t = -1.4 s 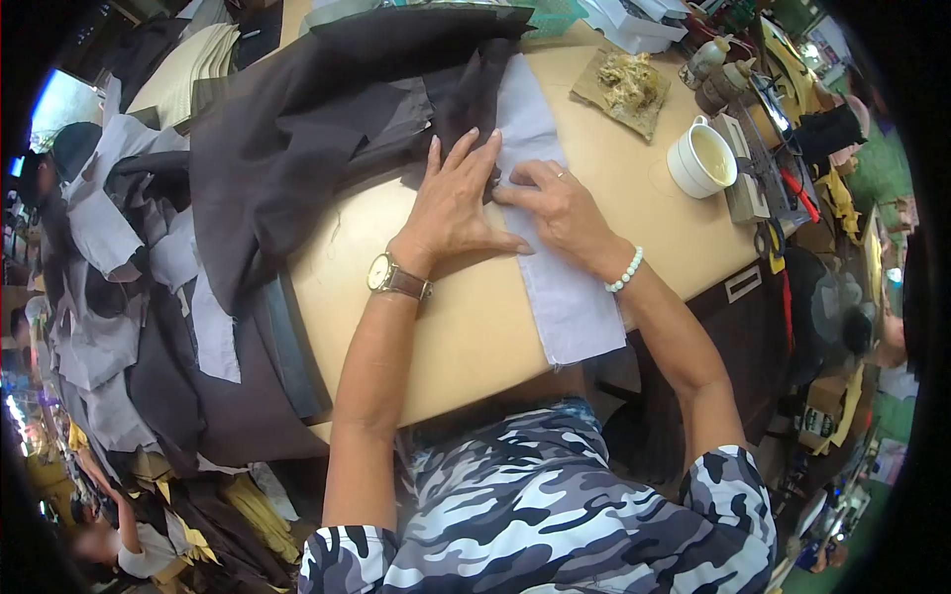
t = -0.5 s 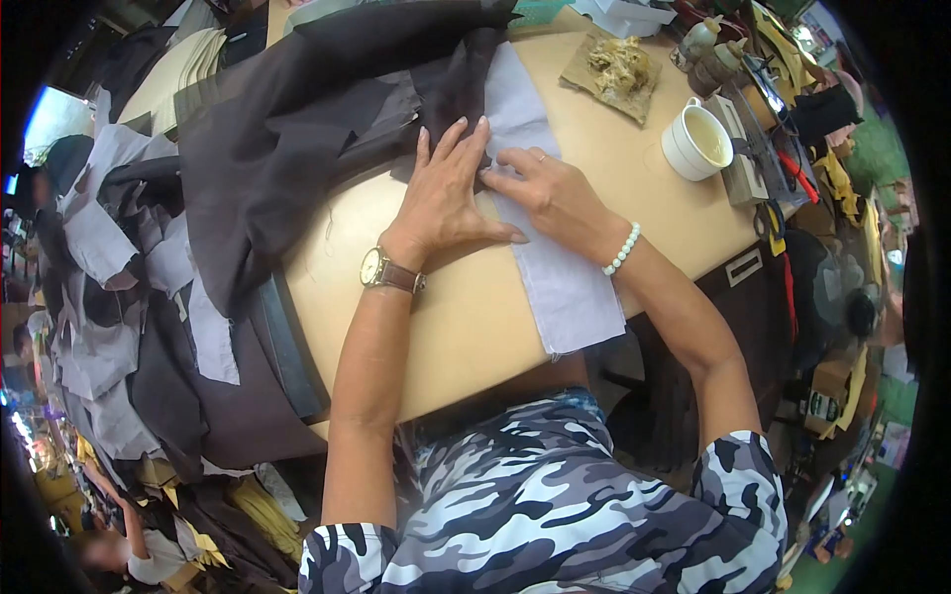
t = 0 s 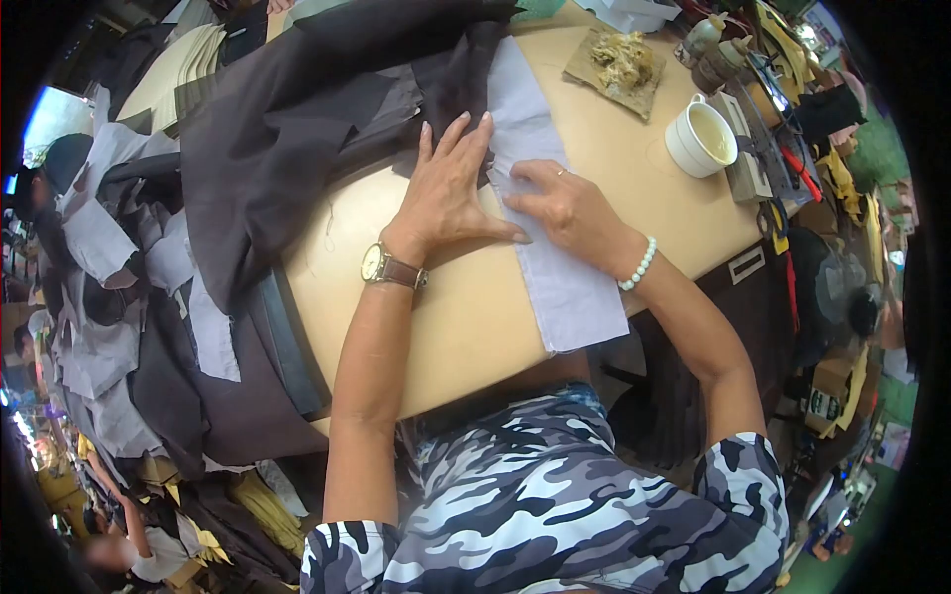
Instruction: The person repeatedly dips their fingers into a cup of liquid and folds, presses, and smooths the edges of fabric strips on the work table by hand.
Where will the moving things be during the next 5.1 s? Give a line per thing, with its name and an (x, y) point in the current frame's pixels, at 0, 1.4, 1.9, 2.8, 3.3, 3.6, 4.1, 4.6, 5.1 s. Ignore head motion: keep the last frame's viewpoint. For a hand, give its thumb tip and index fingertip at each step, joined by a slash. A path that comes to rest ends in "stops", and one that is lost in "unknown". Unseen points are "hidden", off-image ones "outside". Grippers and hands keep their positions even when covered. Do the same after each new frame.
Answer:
dark brown fabric piece with attached lavender strips: hidden (365, 92) (342, 93) (336, 122) (342, 126) (343, 124) (346, 124) (355, 118) (358, 114)
right hand: (530, 208)/(514, 198) (753, 153)/(739, 130) (615, 197)/(574, 189) (561, 276)/(524, 280) (558, 273)/(524, 271) (568, 312)/(537, 308) (572, 365)/(547, 352) (558, 323)/(542, 296) (555, 310)/(537, 278)

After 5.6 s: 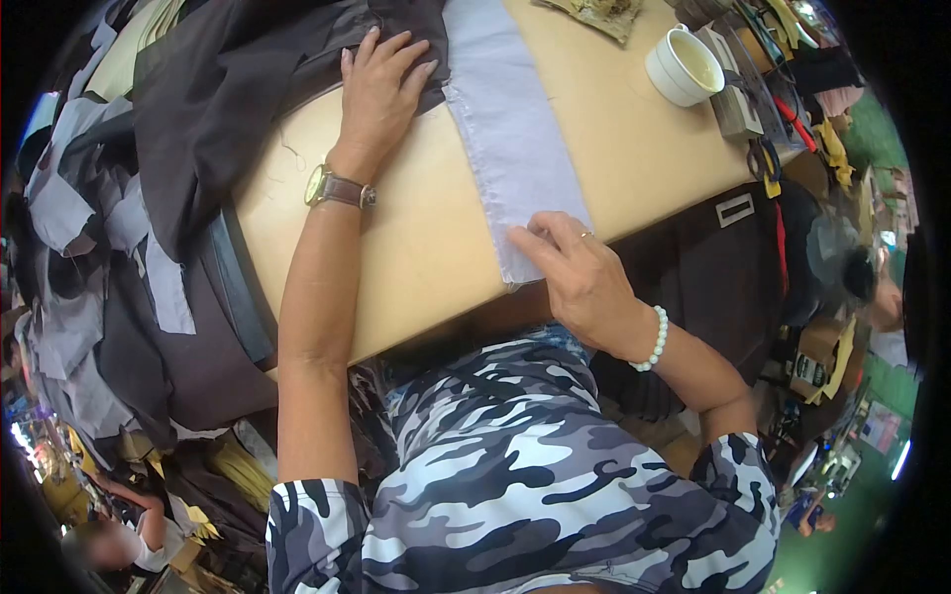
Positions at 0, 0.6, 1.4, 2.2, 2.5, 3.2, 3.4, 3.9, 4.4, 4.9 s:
dark brown fabric piece with attached lavender strips: (300, 40) (300, 38) outside (340, 13) (302, 16) (257, 57) (242, 34) (251, 91) (273, 61) outside
left hand: (429, 66)/(425, 43) (427, 65)/(424, 41) (440, 44)/(451, 20) (228, 267)/(193, 239) (220, 283)/(202, 267) (272, 346)/(250, 318) (256, 333)/(228, 303) (110, 395)/(125, 324) (276, 168)/(281, 147) (370, 91)/(364, 62)
right hand: (546, 281)/(522, 245) (538, 314)/(517, 281) (637, 150)/(667, 98) (705, 147)/(749, 137) (478, 152)/(510, 72) (225, 38)/outside (215, 56)/(190, 6) (161, 93)/(145, 59) (148, 48)/(147, 24) (164, 62)/(153, 29)

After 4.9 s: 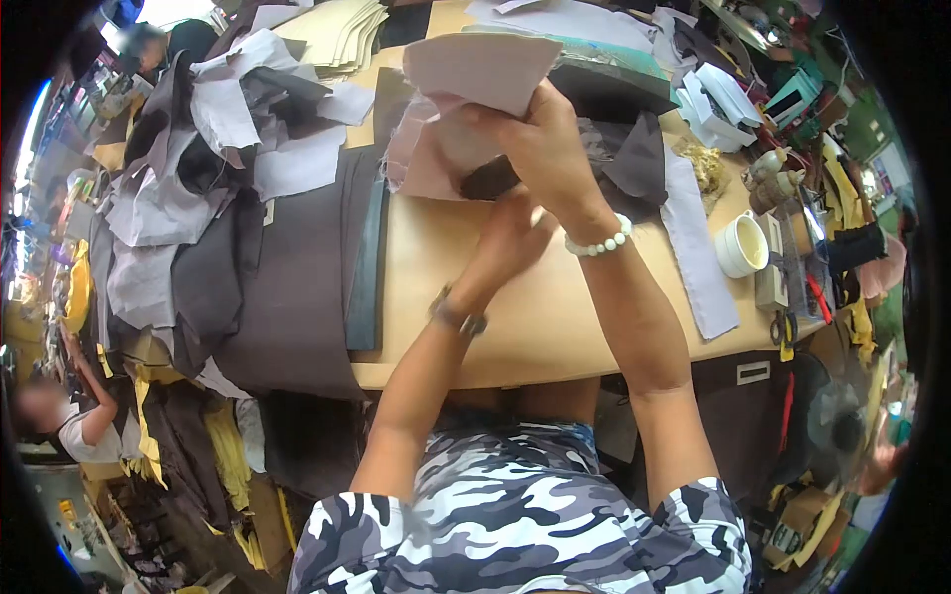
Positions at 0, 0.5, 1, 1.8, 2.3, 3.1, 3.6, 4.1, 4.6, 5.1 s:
dark brown fabric piece with attached lavender strips: (572, 126) (521, 152) (525, 149) (531, 149) (535, 141) (537, 132) stops
left hand: (552, 208)/(551, 185) (429, 164)/(441, 168) (401, 131)/(386, 126) (486, 147)/(475, 170) (499, 194)/(504, 163) (479, 232)/(484, 216) (471, 229)/(482, 194) (492, 210)/(479, 171) (482, 167)/(485, 153) (476, 178)/(488, 169)
right hand: (469, 109)/(467, 76) (491, 350)/(475, 298) (499, 370)/(501, 297) (501, 368)/(502, 296) (535, 271)/(575, 203) (509, 174)/(527, 113) (503, 193)/(545, 135) (481, 319)/(486, 263) stops

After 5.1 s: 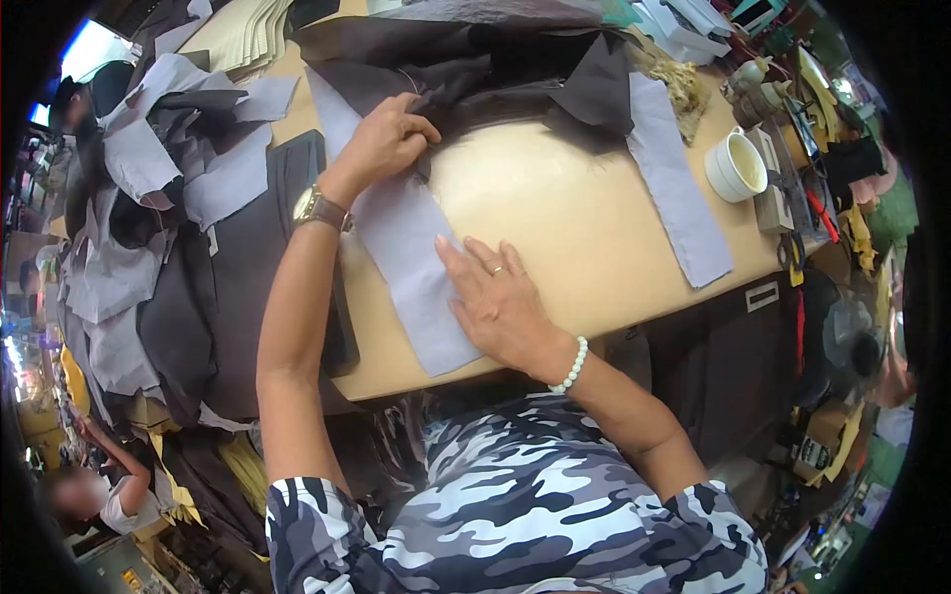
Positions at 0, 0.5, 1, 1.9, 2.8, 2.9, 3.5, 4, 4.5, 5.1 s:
dark brown fabric piece with attached lavender strips: (470, 77) (453, 84) (455, 85) (454, 86) (475, 87) (478, 81) (482, 84) (460, 90) (454, 92) (452, 92)
left hand: (418, 143)/(432, 130) (423, 183)/(426, 135) (414, 209)/(418, 128) (414, 207)/(421, 142) (416, 204)/(416, 145) (416, 207)/(416, 145) (417, 215)/(416, 145) stops
right hand: (455, 299)/(443, 237) (459, 311)/(447, 245) (440, 162)/(470, 85) (431, 142)/(434, 64) (742, 167)/(737, 131) (767, 193)/(758, 160) (775, 202)/(766, 188) (543, 185)/(489, 169) (441, 188)/(418, 174) (440, 194)/(421, 173)

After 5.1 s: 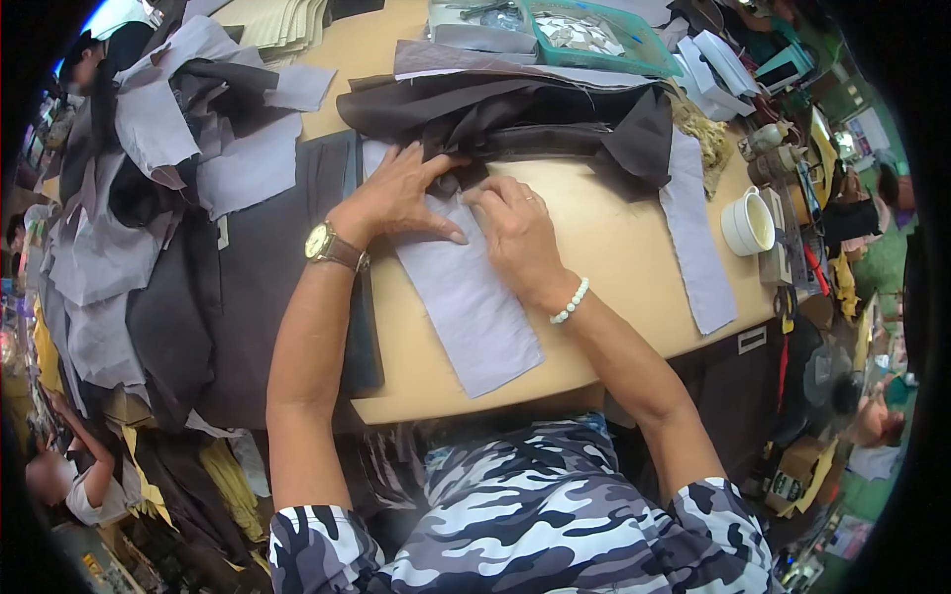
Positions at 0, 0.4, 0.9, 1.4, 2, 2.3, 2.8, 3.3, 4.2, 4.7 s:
dark brown fabric piece with attached lavender strips: (510, 119) (509, 122) (507, 121) (505, 125) (504, 125) (503, 126) (505, 125) (512, 122) (541, 117) (509, 122)
right hand: (486, 221)/(469, 197) (481, 215)/(464, 200) (480, 212)/(467, 209) (496, 240)/(478, 232) (488, 215)/(465, 207) (489, 229)/(467, 222) (493, 237)/(471, 220) (521, 268)/(504, 262) (787, 254)/(781, 232) (631, 240)/(597, 234)

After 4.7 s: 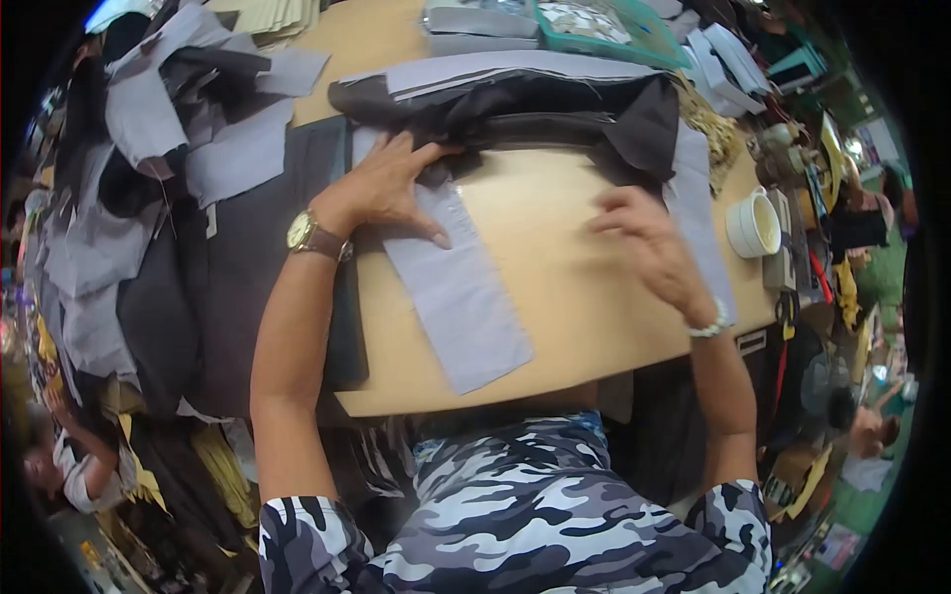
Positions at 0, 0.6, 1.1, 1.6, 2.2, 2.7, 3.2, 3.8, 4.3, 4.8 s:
dark brown fabric piece with attached lavender strips: (508, 108) (502, 106) (499, 109) (505, 112) (503, 116) (504, 118) (527, 113) (504, 117) stops
right hand: (633, 236)/(598, 228) (501, 257)/(478, 259) (501, 230)/(466, 231) (493, 247)/(466, 243) (507, 274)/(479, 267) (560, 354)/(538, 345) (786, 259)/(778, 249) (631, 291)/(596, 281) (535, 312)/(504, 308) (527, 319)/(503, 311)

